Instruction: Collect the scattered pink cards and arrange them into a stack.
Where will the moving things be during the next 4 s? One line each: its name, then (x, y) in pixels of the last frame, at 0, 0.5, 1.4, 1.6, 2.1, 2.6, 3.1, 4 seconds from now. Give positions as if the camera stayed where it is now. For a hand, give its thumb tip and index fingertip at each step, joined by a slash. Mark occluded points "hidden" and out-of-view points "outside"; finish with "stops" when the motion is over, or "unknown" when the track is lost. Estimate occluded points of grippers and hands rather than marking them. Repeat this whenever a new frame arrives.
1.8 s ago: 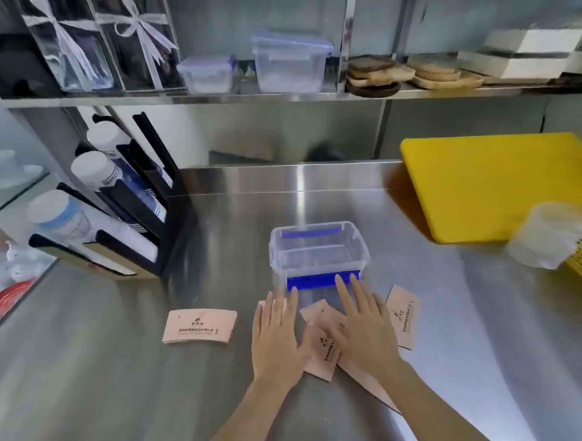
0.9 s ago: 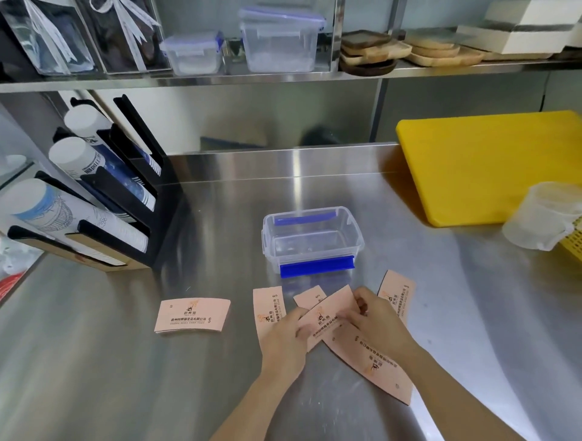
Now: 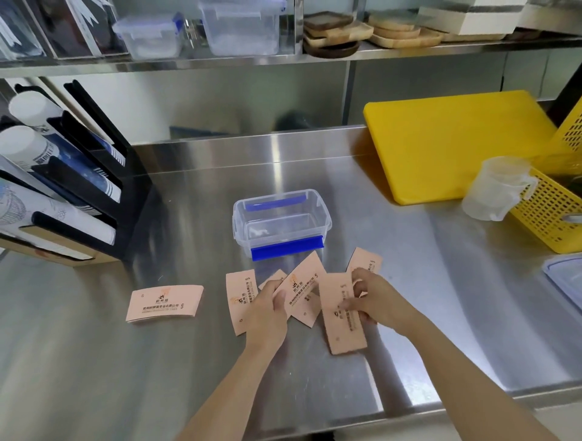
pink printed card: (300, 283) (300, 287) (317, 306) (315, 312) (279, 308) (248, 299) (252, 289) (285, 283)
pink printed card: (342, 312) (332, 298) hidden hidden hidden hidden hidden hidden
pink printed card: (304, 306) (304, 306) (304, 306) (304, 306) (304, 306) (296, 281) (293, 298) (294, 297)
left hand: (280, 288)/(285, 281) (279, 294)/(287, 293) (296, 310)/(293, 303) (292, 312)/(291, 314) (249, 321)/(255, 316) (226, 319)/(231, 315) (232, 306)/(236, 305) (269, 309)/(271, 303)
right hand: (340, 303)/(342, 289) (344, 298)/(342, 294) (338, 298)/(338, 296) (330, 302)/(339, 303) (314, 286)/(300, 276) (293, 287)/(295, 267) (291, 302)/(291, 265) (307, 288)/(302, 265)

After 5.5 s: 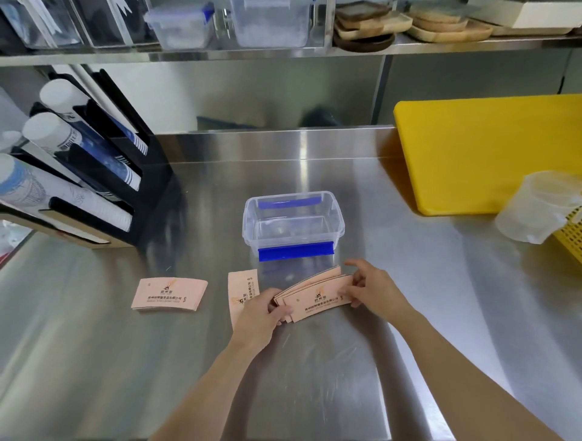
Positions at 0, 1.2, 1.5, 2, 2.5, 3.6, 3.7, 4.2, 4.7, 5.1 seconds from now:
pink printed card: (307, 284) (250, 282) (215, 286) (208, 297) (218, 298) (248, 281) (254, 282) (270, 294) (265, 291) (237, 278)
pink printed card: (243, 296) (243, 296) (233, 308) (232, 330) (240, 313) (276, 289) (269, 294) hidden hidden hidden
left hand: (289, 306)/(290, 300) (224, 302)/(225, 294) (196, 310)/(193, 301) (189, 320)/(187, 315) (200, 321)/(198, 317) (229, 300)/(232, 296) (233, 302)/(235, 296) (252, 313)/(247, 299) (242, 297)/(242, 293) (212, 284)/(211, 277)
right hand: (342, 289)/(342, 267) (295, 275)/(300, 277) (251, 327)/(243, 295) (254, 328)/(231, 307) (260, 310)/(259, 276) (305, 289)/(311, 281) (299, 291)/(308, 281) (283, 294)/(292, 276) (289, 292)/(285, 281) (268, 275)/(272, 254)

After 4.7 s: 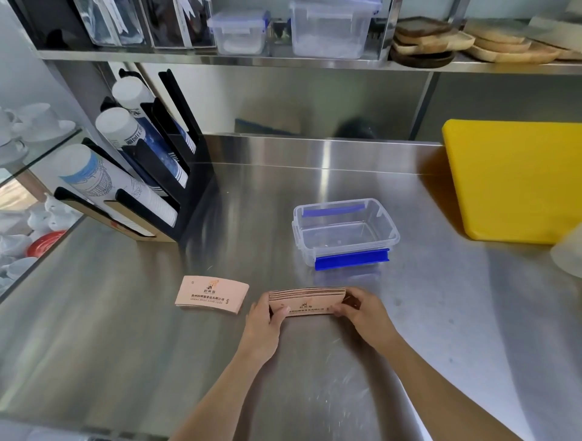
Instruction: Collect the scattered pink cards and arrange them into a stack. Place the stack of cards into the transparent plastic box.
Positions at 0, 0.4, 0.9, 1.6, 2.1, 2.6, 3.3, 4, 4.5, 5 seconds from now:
pink printed card: (307, 302) (283, 286) (220, 279) (215, 289) (215, 292) (225, 300) (231, 314) (227, 320) (232, 318) (232, 320)
left hand: (284, 305)/(283, 301) (259, 289)/(259, 282) (193, 275)/(193, 272) (191, 282)/(188, 285) (208, 296)/(203, 289) (214, 300)/(208, 287) (202, 296)/(204, 282) (210, 339)/(206, 312) (211, 338)/(207, 315) (207, 342)/(206, 313)
right hand: (332, 306)/(329, 293) (313, 286)/(318, 265) (248, 284)/(255, 275) (240, 293)/(247, 289) (240, 295)/(248, 291) (232, 307)/(241, 285) (255, 288)/(249, 292) (258, 290)/(252, 304) (244, 322)/(255, 293) (257, 324)/(262, 300)

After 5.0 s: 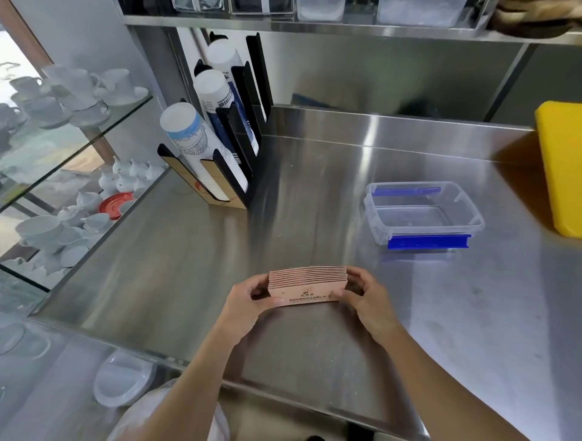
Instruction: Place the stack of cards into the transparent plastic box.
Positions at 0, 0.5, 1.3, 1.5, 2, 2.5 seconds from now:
pink printed card: (307, 286) (346, 259) (423, 196) (417, 202) (414, 214) (416, 210)
left hand: (282, 303)/(282, 276) (315, 268)/(293, 273) (393, 195)/(395, 197) (391, 201)/(390, 204) (392, 219)/(392, 212) (394, 194)/(384, 188)
right hand: (332, 293)/(339, 270) (374, 263)/(392, 255) (452, 197)/(455, 193) (450, 204)/(451, 195) (437, 211)/(435, 209) (440, 200)/(440, 201)

